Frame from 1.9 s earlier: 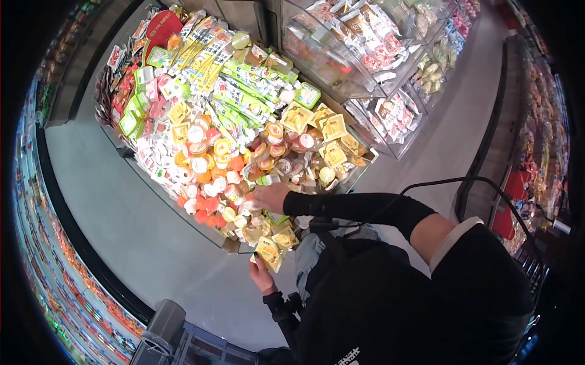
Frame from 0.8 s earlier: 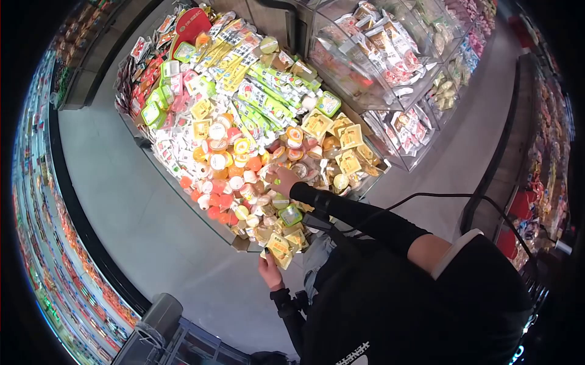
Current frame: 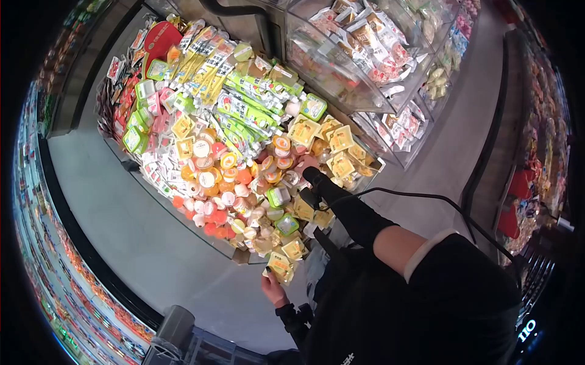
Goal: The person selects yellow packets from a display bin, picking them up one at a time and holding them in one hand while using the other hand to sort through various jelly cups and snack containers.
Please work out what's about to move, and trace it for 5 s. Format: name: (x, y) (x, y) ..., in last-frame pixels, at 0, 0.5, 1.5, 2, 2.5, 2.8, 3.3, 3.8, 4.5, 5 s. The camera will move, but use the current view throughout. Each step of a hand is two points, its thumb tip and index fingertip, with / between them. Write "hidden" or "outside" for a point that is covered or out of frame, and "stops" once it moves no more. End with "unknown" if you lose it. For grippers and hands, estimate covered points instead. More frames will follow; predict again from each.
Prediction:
bunch of yellow jelly packets: (280, 266) (279, 262) (283, 261) (280, 260) (278, 266) (278, 263) (288, 262) (291, 257) (293, 261) (291, 256)
orange jelly cup: hidden (242, 188) (187, 218) stops
small pink jelly cup: hidden hidden hidden (307, 163) (228, 198) stops
left hand: (268, 270)/(273, 269) (267, 266)/(272, 264) (271, 264)/(275, 263) (269, 263)/(272, 261) (266, 271)/(270, 267) (266, 267)/(271, 265) (276, 265)/(279, 265) (278, 261)/(280, 259) (280, 263)/(281, 263) (278, 261)/(277, 258)
right hand: (291, 167)/(299, 163) (240, 195)/(242, 184) (308, 154)/(317, 138) (305, 171)/(313, 164) (226, 209)/(227, 194) (313, 159)/(316, 149) (311, 171)/(314, 158) (312, 171)/(309, 162) (308, 164)/(306, 159) (298, 167)/(303, 161)

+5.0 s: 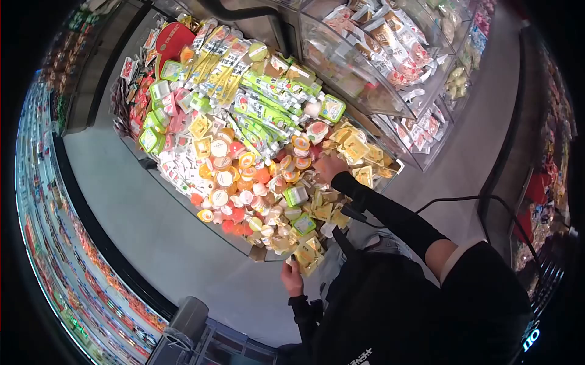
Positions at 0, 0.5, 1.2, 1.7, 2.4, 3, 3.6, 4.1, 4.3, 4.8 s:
bunch of yellow jelly packets: (306, 256) (300, 262) (295, 261) (297, 267) (299, 261) (300, 259) (301, 258) (302, 259) (300, 255) (289, 264)
white-lidded jelly cup: hidden hidden hidden hidden hidden hidden hidden hidden (316, 170) (211, 195)
left hand: (293, 261)/(293, 258) (287, 265)/(287, 262) (283, 265)/(286, 261) (286, 270)/(288, 269) (287, 265)/(290, 264) (288, 263)/(290, 263) (288, 261)/(289, 260) (290, 262)/(289, 260) (288, 259)/(286, 256) (279, 268)/(279, 265)
right hand: (316, 168)/(322, 161) (220, 217)/(221, 209) (324, 174)/(324, 173) (315, 176)/(320, 157) (311, 168)/(316, 157) (319, 187)/(313, 170) (310, 186)/(305, 165) (314, 177)/(306, 171) (319, 174)/(313, 163) (211, 202)/(208, 189)

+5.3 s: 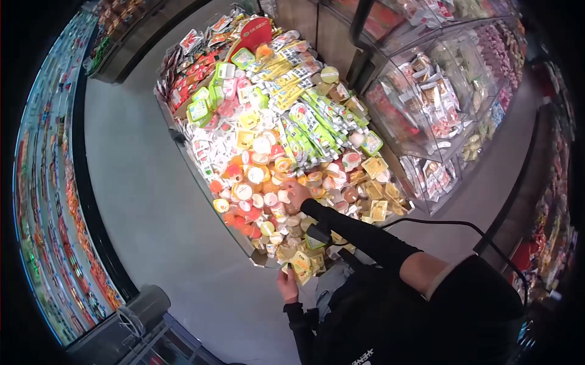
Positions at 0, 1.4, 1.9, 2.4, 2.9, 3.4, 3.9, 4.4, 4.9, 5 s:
bunch of yellow jelly packets: (301, 266) (307, 265) (305, 264) (300, 265) (306, 265) (307, 263) (308, 264) (299, 260) (286, 256) (282, 250)
peach-colored jelly cup: hidden (327, 184) (271, 187) hidden hidden hidden hidden hidden hidden hidden
white-lidded fruit jelly cup: hidden hidden hidden hidden (316, 177) (313, 176) (311, 179) (258, 178) stops
left hand: (289, 268)/(291, 266) (294, 266)/(294, 265) (294, 265)/(293, 263) (290, 267)/(291, 267) (291, 265)/(294, 264) (296, 264)/(295, 263) (294, 264)/(293, 262) (288, 263)/(289, 262) (276, 260)/(276, 258) (273, 255)/(274, 254)
right hand: (287, 192)/(286, 184) (331, 187)/(324, 176) (269, 196)/(271, 179) (279, 191)/(277, 184) (333, 192)/(328, 175) (310, 191)/(315, 169) (312, 194)/(309, 174) (259, 196)/(257, 174) (316, 198)/(311, 187) (352, 207)/(346, 201)

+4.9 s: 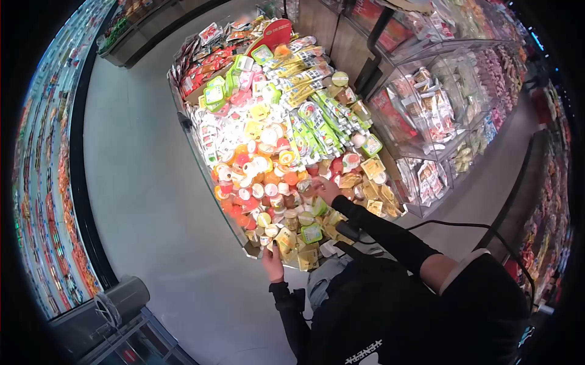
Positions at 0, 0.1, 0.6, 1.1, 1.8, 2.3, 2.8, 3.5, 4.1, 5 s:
bunch of yellow jelly packets: (285, 242) (281, 236) (313, 229) (346, 222) (375, 210) (354, 215) (342, 212) (346, 204) stops
left hand: (275, 246)/(274, 244) (272, 241)/(272, 240) (312, 229)/(304, 222) (347, 217)/(346, 209) (378, 211)/(375, 205) (352, 209)/(350, 201) (342, 210)/(343, 208) (357, 197)/(362, 185) (389, 199)/(383, 187) (374, 207)/(376, 204)
right hand: (317, 190)/(314, 179) (350, 201)/(345, 195) (387, 242)/(384, 236) (400, 259)/(399, 255) (403, 212)/(406, 204) (394, 223)/(395, 219) (382, 213)/(386, 206) (383, 206)/(393, 195) (399, 213)/(402, 208) (381, 214)/(384, 204)

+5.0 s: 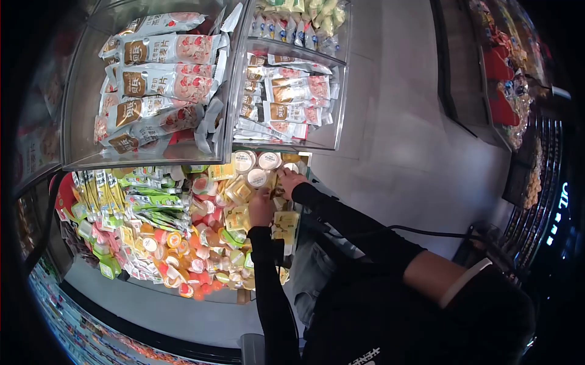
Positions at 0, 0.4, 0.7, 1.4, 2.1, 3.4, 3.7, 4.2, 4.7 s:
left hand: (268, 198)/(267, 190) (272, 173)/(248, 175) (268, 180)/(246, 176) (273, 152)/(254, 163) (269, 162)/(248, 176) (195, 305)/(197, 299) (204, 291)/(202, 293) (246, 204)/(243, 193) (267, 175)/(261, 168)
right hand: (285, 189)/(279, 173) (285, 205)/(280, 198) (284, 191)/(284, 185) (285, 158)/(282, 160) (279, 151)/(279, 152) (200, 276)/(191, 262) (273, 224)/(270, 222) (286, 184)/(282, 168) (284, 187)/(283, 170)

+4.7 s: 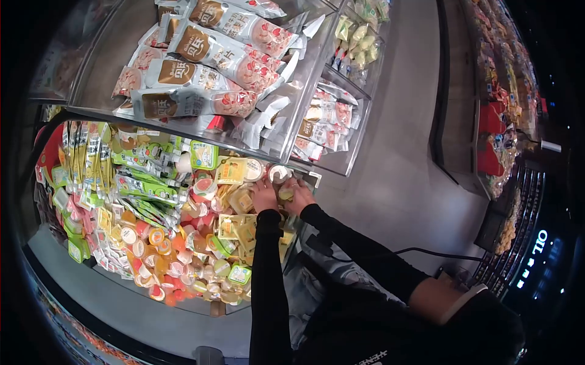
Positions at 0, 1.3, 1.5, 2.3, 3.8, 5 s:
yellow jelly cup: (286, 193) (317, 181) (318, 182) (317, 182) (316, 182) (321, 185)
left hand: (271, 189)/(266, 180) (294, 190)/(287, 179) (299, 191)/(284, 185) (298, 191)/(284, 179) (294, 186)/(298, 180) (160, 308)/(167, 301)
right hand: (289, 203)/(290, 187) (313, 192)/(313, 179) (313, 191)/(313, 179) (314, 191)/(313, 178) (313, 192)/(311, 178) (315, 192)/(316, 178)

